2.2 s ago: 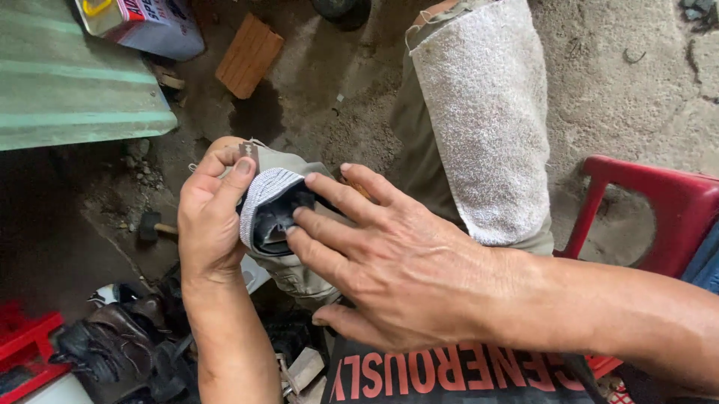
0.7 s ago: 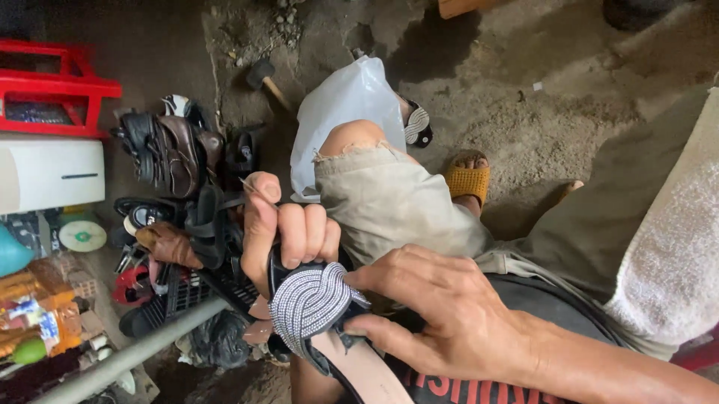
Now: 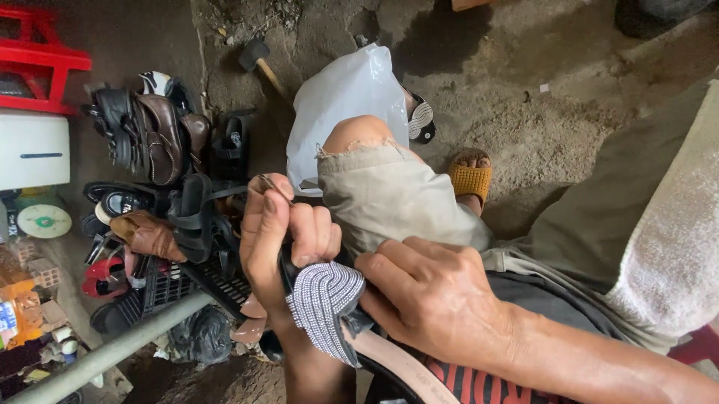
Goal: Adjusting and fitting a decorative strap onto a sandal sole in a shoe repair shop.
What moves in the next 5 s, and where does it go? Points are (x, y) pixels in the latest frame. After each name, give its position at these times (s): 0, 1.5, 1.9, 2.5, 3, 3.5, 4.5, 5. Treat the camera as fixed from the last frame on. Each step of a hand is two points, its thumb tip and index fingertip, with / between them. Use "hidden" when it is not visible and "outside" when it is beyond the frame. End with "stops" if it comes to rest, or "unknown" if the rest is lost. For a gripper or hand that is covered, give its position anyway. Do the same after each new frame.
black heeled sandal with rhinestone strap: (335, 320) (317, 293) (312, 292) (326, 278) (339, 200) (380, 174) (355, 127) (361, 91)
small razor blade: (273, 185) (197, 188) (180, 200) (205, 196) hidden hidden (360, 147) (359, 110)
left hand: (273, 195)/(291, 197) (213, 205)/(226, 199) (194, 216)/(211, 207) (226, 210)/(235, 203) (246, 98)/(262, 91) (300, 220)/(304, 232) (362, 158)/(364, 157) (360, 122)/(355, 125)
right hand: (357, 276)/(366, 271) (360, 284)/(348, 267) (365, 269)/(356, 272) (375, 281)/(361, 273) (377, 201)/(367, 171) (410, 174)/(408, 160) (394, 145)/(386, 133) (409, 127)/(394, 111)

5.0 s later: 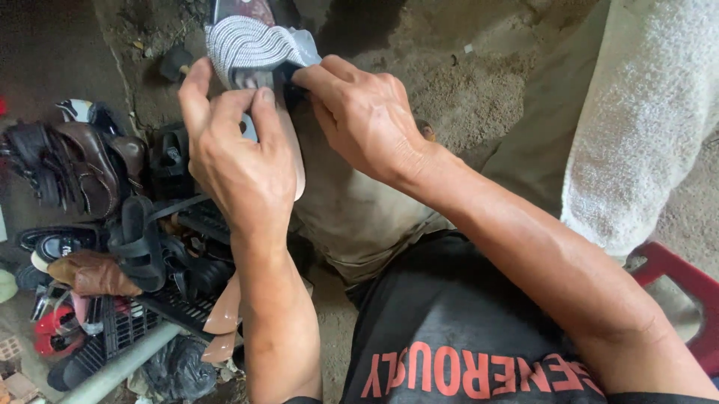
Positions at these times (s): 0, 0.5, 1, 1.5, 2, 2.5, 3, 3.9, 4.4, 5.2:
black heeled sandal with rhinestone strap: (256, 62) (266, 50) (268, 54) (272, 54) (279, 66) (274, 72) (270, 69) (281, 60) (277, 64) (278, 72)
left hand: (262, 94)/(260, 100) (281, 82)/(270, 90) (293, 88)/(283, 90) (294, 92)/(283, 99) (310, 115)/(305, 119) (303, 124)/(298, 127) (297, 99)/(296, 109) (299, 82)/(291, 96) (302, 92)/(292, 112) (298, 101)/(289, 111)
right hand: (318, 94)/(298, 79) (323, 100)/(312, 83) (338, 101)/(324, 83) (346, 100)/(331, 86) (333, 93)/(316, 83) (331, 93)/(319, 78) (333, 90)/(329, 89) (334, 106)/(323, 80) (324, 91)/(323, 71) (325, 101)/(326, 92)

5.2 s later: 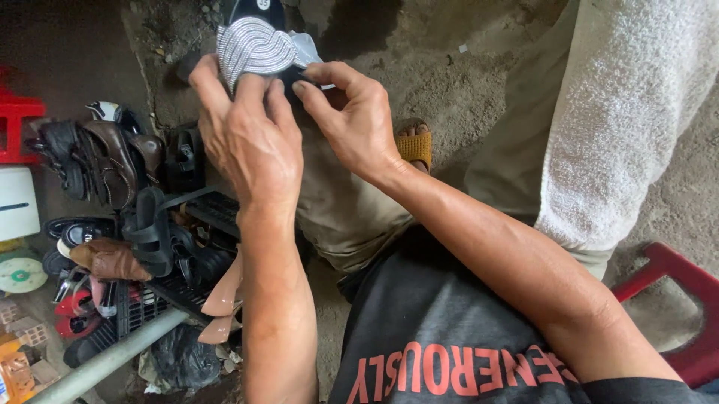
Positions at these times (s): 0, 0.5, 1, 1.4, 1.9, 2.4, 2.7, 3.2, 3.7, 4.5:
black heeled sandal with rhinestone strap: (256, 58) (265, 59) (260, 57) (256, 56) (258, 52) (276, 78) (330, 105) (284, 102) (286, 75) (288, 91)
small razor blade: hidden hidden hidden hidden hidden (263, 110) (271, 171) (234, 143) (195, 114) (208, 129)
left hand: (274, 84)/(267, 93) (288, 78)/(277, 91) (281, 78)/(274, 94) (276, 75)/(271, 91) (280, 72)/(273, 86) (270, 128)/(264, 128) (272, 189)/(274, 183) (247, 177)/(248, 161) (197, 130)/(212, 122) (210, 134)/(220, 141)
right hand: (300, 85)/(303, 78) (309, 82)/(310, 83) (309, 88)/(306, 72) (304, 87)/(300, 73) (307, 81)/(305, 68) (308, 65)/(311, 77) (343, 86)/(330, 61) (307, 111)/(301, 100) (325, 107)/(316, 80) (334, 114)/(312, 106)

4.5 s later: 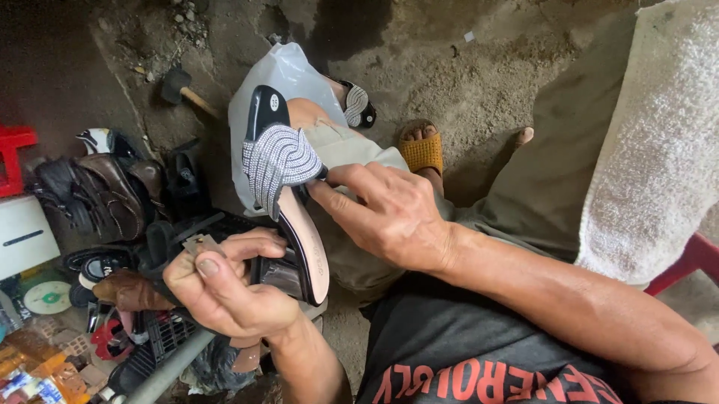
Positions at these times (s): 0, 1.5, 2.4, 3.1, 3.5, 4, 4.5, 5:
black heeled sandal with rhinestone strap: (283, 180) (232, 238) (230, 240) (252, 225) (258, 219) (270, 217) (254, 203) (273, 203)
small razor blade: (202, 247) hidden (169, 331) (184, 314) (192, 306) (193, 297) (179, 272) (191, 264)
left hand: (205, 259)/(217, 252) (173, 358)/(185, 346) (175, 338)/(188, 321) (188, 324)/(198, 309) (195, 318)/(207, 304) (198, 307)/(209, 288) (182, 285)/(208, 275) (192, 280)/(212, 265)
right hand: (336, 191)/(311, 186) (285, 245)/(269, 228) (302, 253)/(279, 235) (321, 199)/(318, 204) (321, 223)/(308, 184) (322, 197)/(339, 191) (345, 233)/(314, 229) (332, 221)/(300, 207)

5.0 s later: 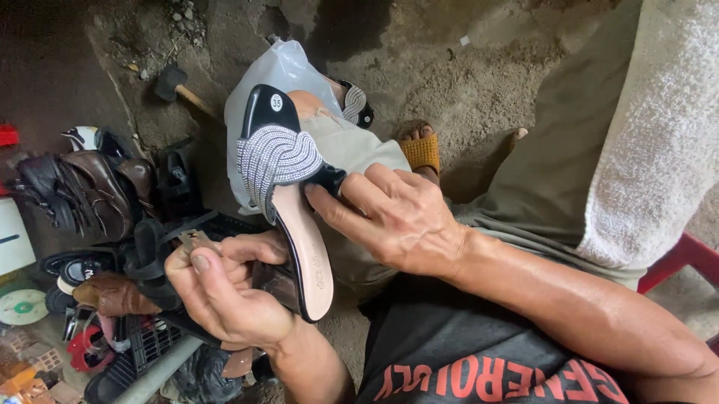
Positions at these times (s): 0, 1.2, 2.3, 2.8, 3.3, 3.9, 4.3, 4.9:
black heeled sandal with rhinestone strap: (283, 180) (273, 182) (280, 170) (291, 144) (291, 132) (297, 142) (308, 142) (320, 142)
small razor blade: (198, 240) (196, 248) (223, 227) (226, 203) (213, 194) (223, 200) (224, 184) (329, 218)
left hand: (199, 255)/(218, 244) (196, 264)/(215, 246) (228, 237)/(251, 239) (236, 217)/(257, 216) (221, 201)/(246, 211) (231, 209)/(251, 209) (229, 198)/(248, 198) (320, 235)/(322, 230)
right hand: (342, 200)/(311, 185) (335, 210)/(326, 196) (340, 177)/(331, 162) (356, 156)/(345, 143) (359, 157)/(333, 135) (348, 148)/(353, 104) (345, 152)/(342, 120) (346, 153)/(349, 117)

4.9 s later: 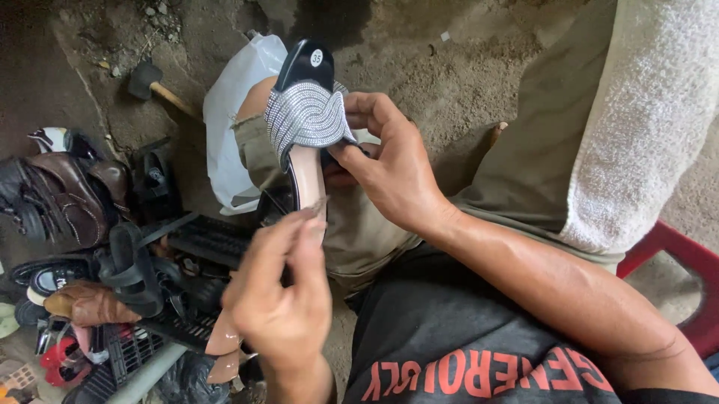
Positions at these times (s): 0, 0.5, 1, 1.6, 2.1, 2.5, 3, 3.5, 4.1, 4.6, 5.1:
black heeled sandal with rhinestone strap: (306, 132) (283, 115) (279, 103) (274, 98) (275, 97) (274, 97) (274, 100) (276, 100) (270, 112) (269, 123) (279, 118)
small razor blade: (318, 208) (300, 147) hidden hidden hidden hidden hidden hidden hidden hidden hidden
left hand: (309, 226)/(310, 221) (294, 159)/(294, 161) (298, 130)/(290, 156) (297, 123)/(288, 148) (293, 123)/(294, 148) (286, 128)/(288, 154) (288, 132)/(288, 154) (299, 133)/(293, 153) (281, 141)/(273, 154) (283, 155)/(280, 167) (303, 148)/(299, 167)
right hand: (333, 143)/(335, 106) (323, 130)/(322, 96) (324, 131)/(321, 93) (323, 131)/(321, 92) (325, 136)/(319, 89) (328, 139)/(319, 87) (330, 144)/(319, 92) (321, 139)/(324, 96) (320, 135)/(308, 91) (325, 147)/(300, 94) (332, 144)/(310, 93)

